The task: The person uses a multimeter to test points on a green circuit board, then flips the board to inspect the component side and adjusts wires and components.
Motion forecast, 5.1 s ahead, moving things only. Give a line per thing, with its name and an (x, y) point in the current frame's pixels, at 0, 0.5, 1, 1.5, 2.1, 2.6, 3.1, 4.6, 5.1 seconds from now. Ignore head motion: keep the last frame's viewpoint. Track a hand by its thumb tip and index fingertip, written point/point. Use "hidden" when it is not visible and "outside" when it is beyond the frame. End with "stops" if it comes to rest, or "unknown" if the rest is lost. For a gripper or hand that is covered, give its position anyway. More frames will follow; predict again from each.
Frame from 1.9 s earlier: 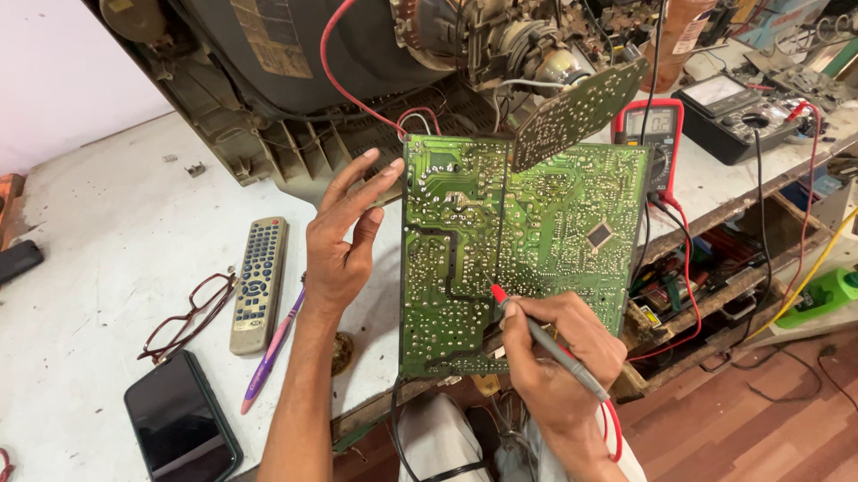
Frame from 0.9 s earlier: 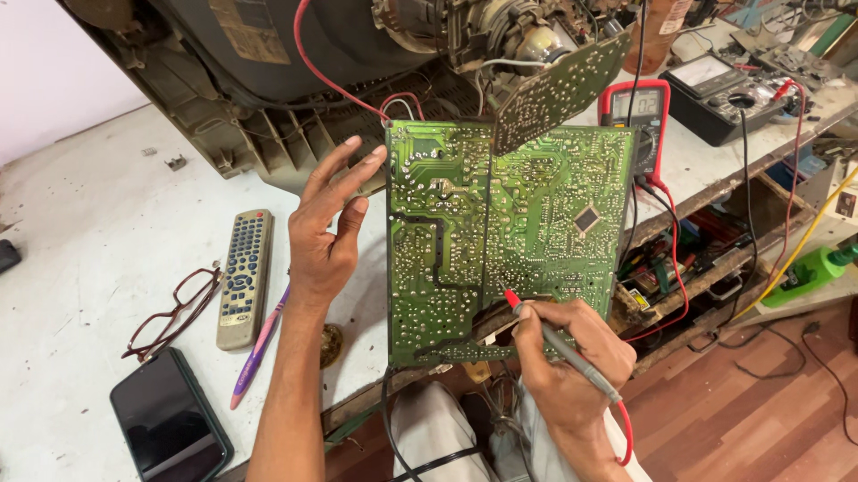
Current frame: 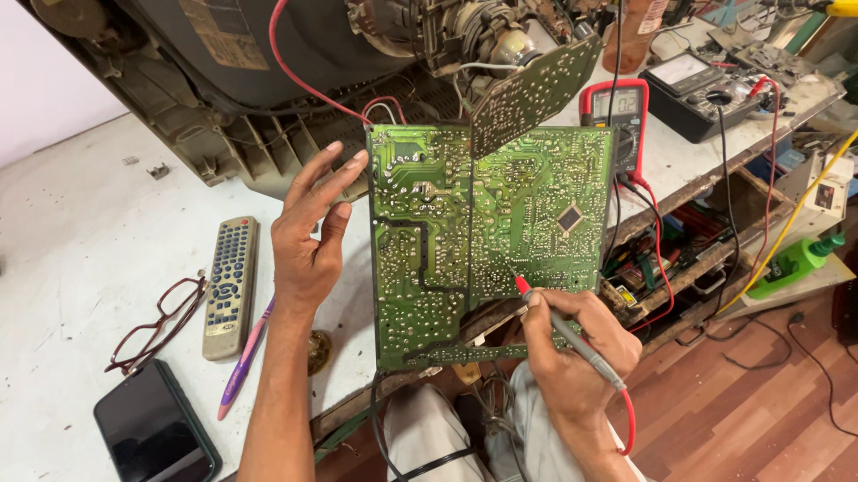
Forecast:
red and grey multimeter probe: (566, 329) (563, 311) (563, 306) (562, 303) (548, 306) (546, 302) (543, 302) (541, 288) (542, 287)
right hand: (538, 294)/(540, 287) (532, 284)/(543, 262) (533, 268)/(542, 262) (532, 266)/(540, 262) (516, 270)/(525, 264) (515, 265)/(522, 260) (513, 264)/(522, 258) (512, 256)/(524, 245) (512, 253)/(524, 244)

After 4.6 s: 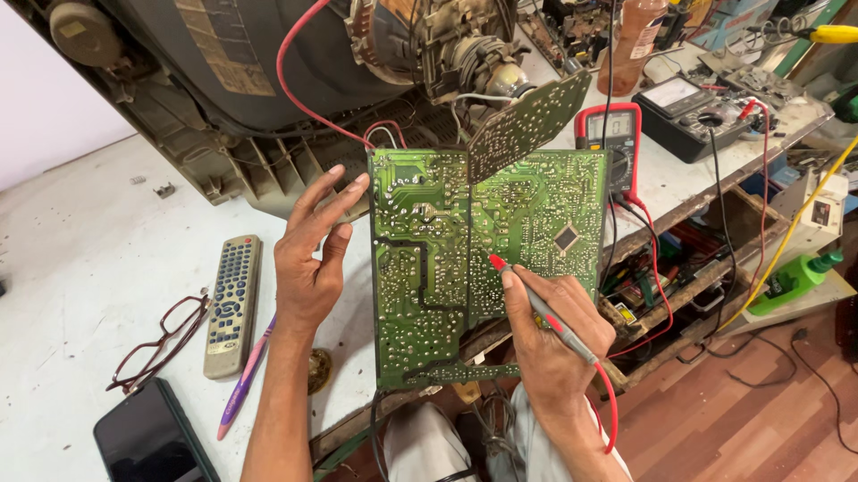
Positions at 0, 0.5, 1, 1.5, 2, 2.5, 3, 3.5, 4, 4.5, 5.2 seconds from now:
red and grey multimeter probe: (540, 307) (541, 305) (563, 287) (580, 308) (567, 314) (558, 309) (554, 294) (550, 279) stops
right hand: (511, 275)/(523, 264) (511, 272)/(522, 263) (540, 257)/(551, 238) (556, 276)/(568, 262) (542, 281)/(548, 267) (532, 277)/(539, 264) (529, 268)/(536, 251) (525, 255)/(535, 238) stops

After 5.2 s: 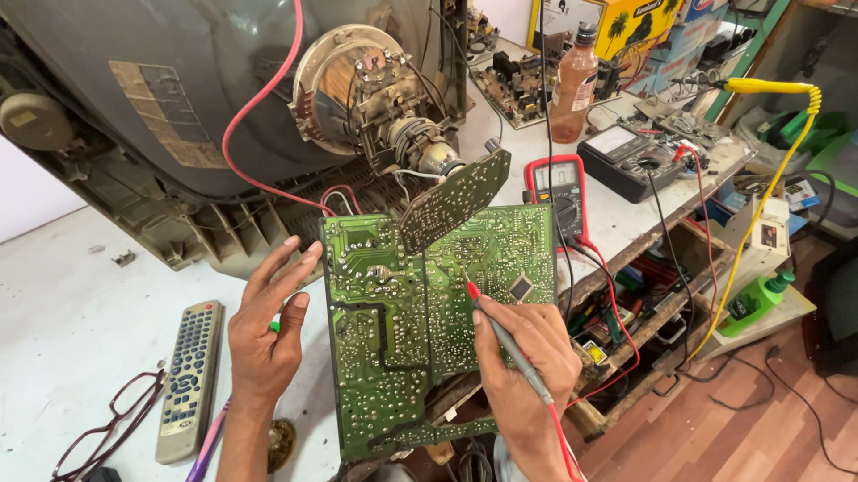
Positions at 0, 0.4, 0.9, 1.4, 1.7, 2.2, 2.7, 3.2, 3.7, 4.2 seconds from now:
red and grey multimeter probe: (505, 339) (463, 371) (403, 368) (395, 362) stops
right hand: (480, 315)/(486, 298) (438, 345)/(440, 328) (377, 348)/(376, 330) (369, 346)/(367, 325) (369, 344)/(367, 325) (370, 343)/(370, 322) (371, 343)/(371, 321) (369, 344)/(368, 321) stops

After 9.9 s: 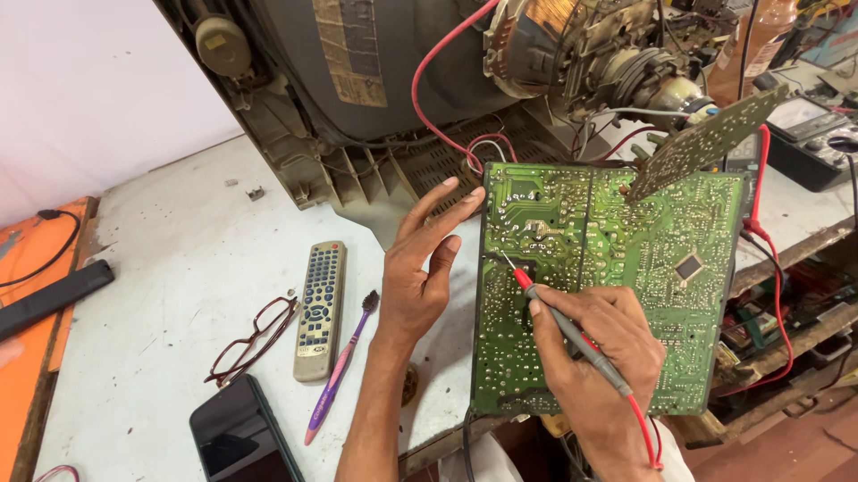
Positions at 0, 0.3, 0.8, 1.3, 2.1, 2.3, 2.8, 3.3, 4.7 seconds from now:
red and grey multimeter probe: (567, 328) (568, 328) (568, 328) (567, 328) (569, 328) (569, 328) (568, 329) (585, 336) (626, 355)
right hand: (539, 305)/(542, 283) (539, 304)/(544, 284) (538, 305)/(545, 283) (537, 305)/(544, 285) (538, 304)/(545, 284) (538, 305)/(545, 285) (538, 305)/(543, 284) (556, 307)/(567, 289) (592, 307)/(606, 305)

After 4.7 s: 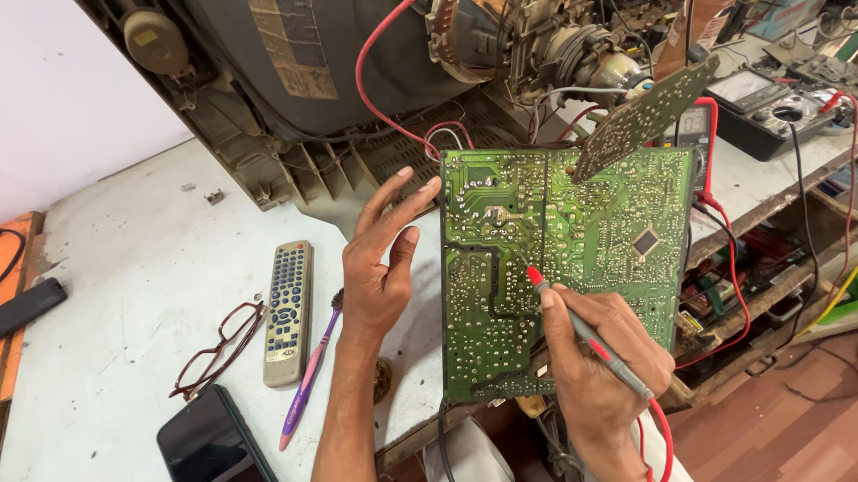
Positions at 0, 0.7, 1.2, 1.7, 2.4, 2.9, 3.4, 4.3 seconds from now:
red and grey multimeter probe: (585, 331) (550, 325) (571, 328) (573, 341) (561, 329) (547, 325) (554, 330) (785, 250)
left hand: (419, 226)/(432, 191) (417, 227)/(430, 191) (418, 227)/(430, 193) (409, 223)/(423, 183) (410, 231)/(417, 193) (403, 231)/(409, 199) (402, 235)/(409, 201) (404, 231)/(414, 194)
right hand: (550, 286)/(563, 284) (514, 288)/(522, 279) (539, 288)/(546, 279) (530, 291)/(539, 288) (532, 291)/(545, 286) (523, 293)/(534, 289) (525, 295)/(538, 288) (742, 219)/(756, 217)

